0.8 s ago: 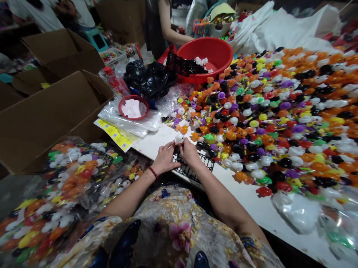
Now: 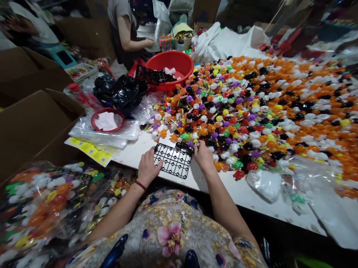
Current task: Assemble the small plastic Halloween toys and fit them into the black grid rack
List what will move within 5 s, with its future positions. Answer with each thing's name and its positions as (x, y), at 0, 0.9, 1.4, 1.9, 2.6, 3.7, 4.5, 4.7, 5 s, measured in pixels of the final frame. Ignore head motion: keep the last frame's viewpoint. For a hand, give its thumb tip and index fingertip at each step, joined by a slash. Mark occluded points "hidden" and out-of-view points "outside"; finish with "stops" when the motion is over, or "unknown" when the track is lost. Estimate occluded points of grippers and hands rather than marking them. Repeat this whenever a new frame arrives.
white ghost toy: hidden (155, 155) (149, 158) (152, 156) stops
black plastic toy: hidden hidden hidden (192, 152) (163, 165) (158, 164) (156, 162) stops
left hand: (161, 160)/(155, 150) (155, 165)/(152, 149) (156, 168)/(159, 156) (154, 167)/(151, 158) (154, 173)/(157, 166) (161, 177)/(158, 167) (161, 176)/(157, 169) (159, 177)/(157, 170) (160, 174)/(158, 168)
right hand: (196, 147)/(196, 144) (155, 160)/(155, 159) (155, 164)/(153, 163) (199, 159)/(197, 159) (156, 169)/(155, 169) (161, 170)/(156, 168) (190, 148)/(186, 146) (188, 147)/(185, 144) (180, 155)/(178, 154)

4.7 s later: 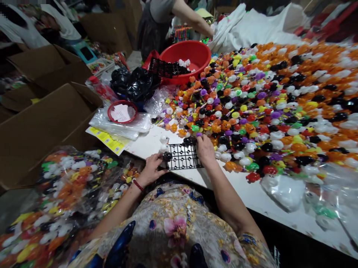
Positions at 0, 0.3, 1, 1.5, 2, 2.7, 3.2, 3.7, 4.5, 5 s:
black plastic toy: (190, 141) (187, 142) (174, 161) (164, 165) (161, 167) stops
green plastic toy: (195, 129) (195, 129) (195, 129) (195, 129) (196, 137) (176, 138) (173, 138) hidden hidden hidden
black plastic toy: hidden hidden hidden hidden hidden hidden hidden (199, 139) (183, 139) (181, 143)
left hand: (167, 170)/(165, 163) (168, 167)/(166, 161) (166, 168)/(166, 161) (166, 167)/(166, 162) (161, 170)/(160, 167) (155, 146)/(160, 133) (158, 146)/(162, 133) (171, 148)/(177, 138) (168, 144)/(173, 134) (169, 144)/(173, 134)
right hand: (198, 143)/(194, 140) (190, 150)/(187, 150) (170, 165)/(169, 164) (169, 168)/(164, 166) (204, 138)/(198, 134) (168, 148)/(167, 148) (169, 146)/(167, 144) (172, 147)/(167, 143) (181, 150)/(179, 150) (175, 152)/(176, 151)

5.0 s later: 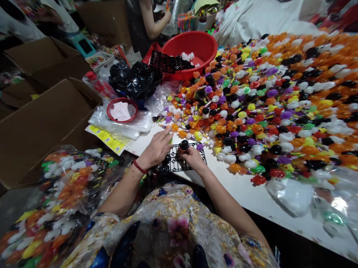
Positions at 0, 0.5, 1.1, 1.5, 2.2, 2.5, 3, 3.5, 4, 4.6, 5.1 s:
black plastic toy: (184, 145) (177, 143) (175, 149) (175, 145) stops
orange pumpkin toy: hidden hidden hidden hidden hidden (187, 162) (172, 162) (172, 164) (178, 163) (183, 153) (182, 152)
right hand: (178, 153)/(178, 152) (173, 152)/(173, 150) (175, 155)/(170, 152) (197, 150)/(191, 144) (190, 141)/(188, 140) (176, 162)/(176, 162) (178, 161)/(173, 159) (176, 161)/(173, 162) (177, 164)/(172, 162) (179, 158)/(175, 157) (196, 143)/(191, 139)

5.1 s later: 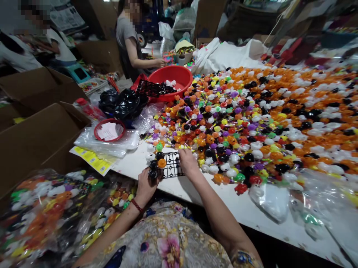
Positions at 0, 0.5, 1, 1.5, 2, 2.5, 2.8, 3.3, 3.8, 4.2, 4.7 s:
orange pumpkin toy: hidden hidden (172, 157) (167, 177) (161, 175) (149, 175) stops
orange pumpkin toy: hidden hidden hidden hidden hidden hidden hidden hidden (169, 149) (169, 148) (162, 175)
left hand: (157, 175)/(155, 170) (157, 178)/(153, 170) (151, 183)/(148, 169) (149, 179)/(153, 163) (153, 178)/(160, 164) (159, 190)/(161, 173) (182, 201)/(188, 192) (173, 190)/(177, 180) (169, 203)/(177, 193) (136, 175)/(147, 170) (148, 176)/(157, 164)
right hand: (181, 157)/(176, 153) (187, 148)/(184, 146) (182, 164)/(179, 162) (165, 180)/(161, 179) (165, 179)/(161, 179) (180, 175)/(176, 170) (219, 158)/(216, 156) (213, 149)/(211, 149) (165, 157)/(165, 157) (166, 156)/(167, 156) (162, 180)/(159, 180)

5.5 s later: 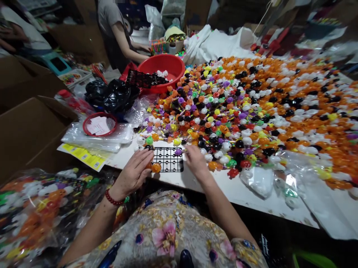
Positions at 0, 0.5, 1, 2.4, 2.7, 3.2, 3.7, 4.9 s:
orange pumpkin toy: hidden hidden hidden (167, 155) (168, 157) (174, 158) (163, 161) hidden
left hand: (149, 170)/(154, 155) (122, 145)/(120, 126) (134, 144)/(129, 121) (166, 161)/(168, 150) (163, 162)/(170, 151) (149, 163)/(154, 158) (149, 168)/(158, 156) (156, 169)/(164, 157)
right hand: (184, 153)/(179, 149) (204, 140)/(200, 140) (181, 150)/(177, 145) (179, 164)/(175, 160) (177, 165)/(174, 162) (167, 165)/(167, 166) (168, 159)/(168, 160) (167, 161)/(162, 153)

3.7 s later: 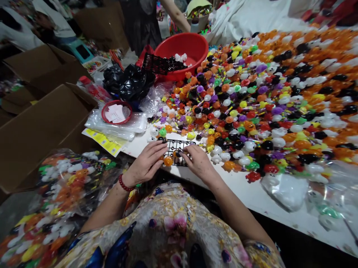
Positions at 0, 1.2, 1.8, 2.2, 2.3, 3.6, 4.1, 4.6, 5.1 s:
black plastic toy: hidden hidden hidden hidden (234, 130) (174, 149) hidden hidden hidden
purple plastic toy: (193, 147) (193, 147) (193, 147) (193, 147) (193, 147) (193, 147) (193, 147) (227, 147) (248, 147)
left hand: (161, 160)/(171, 149) (168, 162)/(177, 152) (165, 162)/(176, 157) (167, 162)/(175, 158) (167, 162)/(175, 157) (169, 163)/(177, 151) (173, 162)/(180, 146) (173, 166)/(183, 153) (172, 163)/(183, 152)
right hand: (181, 153)/(181, 154) (180, 155)/(175, 147) (256, 147)/(250, 139) (244, 140)/(242, 141) (237, 142)/(236, 142) (183, 154)/(177, 149) (198, 146)/(194, 146) (225, 154)/(223, 148) (236, 158)/(229, 149)

